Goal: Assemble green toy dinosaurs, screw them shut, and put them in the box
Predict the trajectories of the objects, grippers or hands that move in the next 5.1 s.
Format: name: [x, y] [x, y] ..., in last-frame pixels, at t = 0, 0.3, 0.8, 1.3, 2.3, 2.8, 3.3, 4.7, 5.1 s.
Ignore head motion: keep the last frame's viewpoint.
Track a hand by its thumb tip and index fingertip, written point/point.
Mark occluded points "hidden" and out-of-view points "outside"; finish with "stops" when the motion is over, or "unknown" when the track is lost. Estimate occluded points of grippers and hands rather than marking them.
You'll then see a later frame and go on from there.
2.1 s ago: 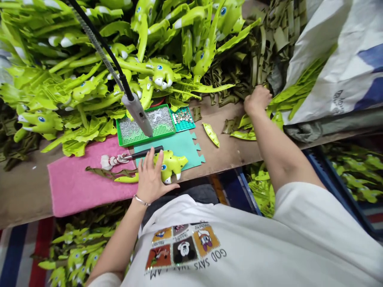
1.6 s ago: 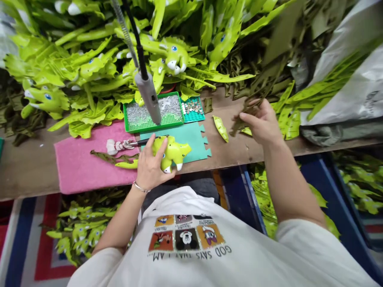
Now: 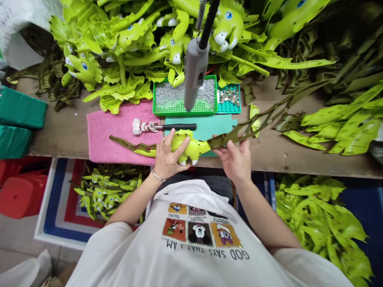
green toy dinosaur head with bow limb: [187, 147] [186, 148] [184, 149] [183, 150] [161, 144] [165, 142] [155, 144] [153, 144] [151, 145]
dark olive plastic bow limb: [263, 120] [260, 121] [265, 142] [256, 134] [221, 143] [224, 142] [218, 149] [219, 132] [220, 132]
small green shell cover: [255, 120] [255, 120] [255, 120] [255, 120] [255, 120] [255, 120] [255, 120] [213, 139] [214, 141]
left hand: [189, 159]/[188, 140] [190, 160]/[188, 143] [188, 161]/[187, 148] [182, 163]/[189, 145] [162, 150]/[163, 146] [169, 152]/[167, 143] [174, 151]/[167, 145] [192, 152]/[189, 139] [194, 159]/[188, 141]
right hand: [226, 141]/[231, 136] [216, 141]/[209, 140] [199, 156]/[204, 146] [197, 153]/[202, 148] [257, 100]/[263, 85] [189, 155]/[185, 145] [184, 158]/[180, 150] [198, 149]/[202, 139] [198, 153]/[205, 141]

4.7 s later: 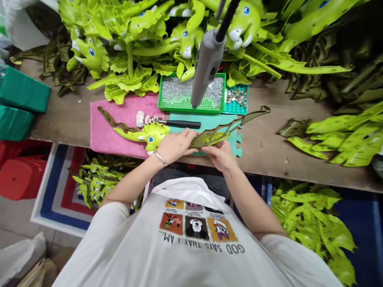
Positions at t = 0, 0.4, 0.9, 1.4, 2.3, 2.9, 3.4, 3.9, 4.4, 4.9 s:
dark olive plastic bow limb: [223, 131] [224, 131] [223, 133] [214, 136] stops
small green shell cover: hidden hidden hidden hidden hidden hidden [212, 141] [202, 146] [209, 141] [206, 141]
bunch of green shell pieces: [341, 140] [341, 140] [341, 140] [341, 140] [296, 110] [296, 104] [293, 112] stops
left hand: [194, 149]/[191, 136] [195, 156]/[190, 138] [191, 150]/[191, 141] [194, 146]/[192, 137] [196, 149]/[196, 134] [193, 147]/[196, 135] [194, 145]/[198, 145] [197, 147]/[195, 147] [199, 150]/[197, 144] [189, 149]/[195, 137]
right hand: [200, 146]/[205, 136] [200, 150]/[208, 139] [210, 141]/[215, 131] [286, 128]/[281, 125] [308, 114]/[304, 101] [285, 120]/[279, 110] [211, 147]/[209, 138] [200, 148]/[195, 140] [232, 134]/[230, 135] [228, 132]/[227, 137]

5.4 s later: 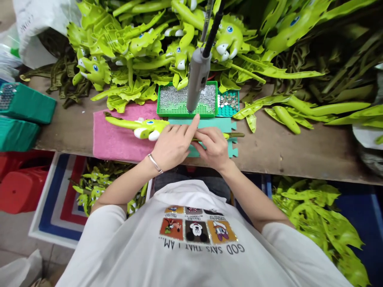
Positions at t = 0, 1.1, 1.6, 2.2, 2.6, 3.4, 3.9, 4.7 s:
green toy dinosaur head with bow limb: [153, 129] [155, 130] [155, 132] [156, 148] [183, 145] [188, 142] stops
dark olive plastic bow limb: [206, 136] [199, 135] [200, 137] [199, 145] [224, 138] stops
small green shell cover: hidden [213, 135] [194, 137] [198, 150] [229, 139] stops
pinch of small silver screws: hidden hidden hidden hidden hidden [206, 102] [207, 98] [199, 132]
left hand: [187, 141]/[197, 118] [215, 139]/[209, 135] [216, 137]/[215, 136] [144, 149]/[150, 132] [164, 147]/[168, 132] [171, 125]/[173, 125] [193, 122]/[195, 115] [189, 134]/[195, 130]
right hand: [192, 141]/[187, 134] [216, 138]/[215, 135] [218, 137]/[217, 137] [211, 152]/[201, 138] [238, 142]/[226, 132] [205, 100]/[201, 100] [207, 100]/[203, 99] [204, 132]/[203, 127]

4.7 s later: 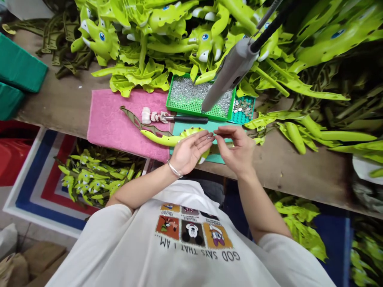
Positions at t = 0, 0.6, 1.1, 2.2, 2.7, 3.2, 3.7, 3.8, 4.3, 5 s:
dark olive plastic bow limb: [233, 144] [233, 144] [233, 144] [233, 144] [233, 144] [233, 144] [233, 144] [233, 144] [225, 147] [214, 149]
small green shell cover: [241, 146] [241, 146] [241, 146] [241, 146] [241, 146] [241, 146] [241, 146] [241, 146] [229, 148] hidden
gray electric screwdriver: [230, 73] [230, 73] [230, 73] [230, 73] [230, 73] [230, 73] [230, 73] [230, 73] [221, 50] [200, 70]
pinch of small silver screws: [211, 136] [197, 148] [193, 145] [181, 146] [176, 151] [171, 151] hidden hidden hidden hidden
left hand: [199, 135]/[208, 133] [187, 149]/[195, 146] [182, 149]/[191, 145] [177, 150]/[179, 144] [177, 151]/[173, 146] [173, 149]/[172, 144] [156, 147]/[148, 140] [160, 146]/[151, 138] [170, 138]/[159, 132] [171, 138]/[154, 130]
right hand: [216, 136]/[217, 130] [211, 141]/[215, 137] [199, 148]/[197, 145] [186, 151]/[183, 149] [191, 159]/[189, 161] [174, 152]/[173, 150] [171, 142]/[168, 138] [182, 134]/[184, 129] [187, 88]/[199, 66] [177, 79]/[184, 81]

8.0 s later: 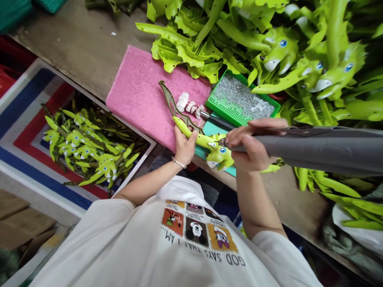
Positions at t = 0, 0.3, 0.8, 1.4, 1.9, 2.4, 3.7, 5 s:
green toy dinosaur head with bow limb: [221, 151] [220, 152] [220, 152] [222, 150] [224, 150] [222, 148] [209, 138] [209, 137]
dark olive plastic bow limb: hidden hidden hidden [247, 163] hidden hidden [241, 158] [225, 156]
small green shell cover: [271, 168] [265, 168] [271, 169] [283, 169] hidden hidden [252, 163] hidden
gray electric screwdriver: [311, 149] [293, 152] [304, 151] [317, 150] [345, 190] [277, 181] [328, 122] [310, 184]
left hand: [199, 129]/[182, 120] [199, 128]/[183, 121] [201, 129]/[182, 120] [202, 129]/[183, 117] [211, 168]/[203, 149] [218, 163]/[208, 156] [214, 157]/[225, 127] [219, 156]/[227, 128]
right hand: [242, 136]/[247, 128] [236, 141]/[243, 136] unknown

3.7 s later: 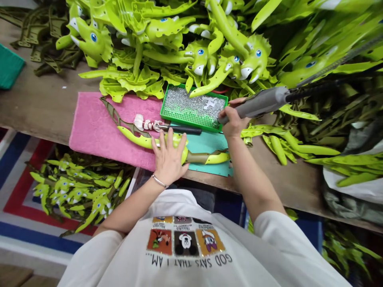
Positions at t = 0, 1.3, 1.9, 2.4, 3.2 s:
green toy dinosaur head with bow limb: [176, 147] [176, 147] [172, 149] [163, 148] [164, 149]
dark olive plastic bow limb: [208, 157] [194, 160] [193, 160] [207, 156] [208, 155]
small green shell cover: [218, 159] hidden hidden [211, 160] [210, 161]
gray electric screwdriver: [256, 105] [246, 169] [249, 166] [263, 111] [285, 155]
left hand: [187, 164]/[184, 134] [191, 161]/[186, 135] [182, 162]/[181, 135] [195, 169]/[193, 145] [198, 167]/[194, 149]
right hand: [227, 103]/[232, 105] [194, 166]/[198, 164] [206, 163]/[206, 149] [231, 108]/[237, 106] [235, 144]/[238, 137]

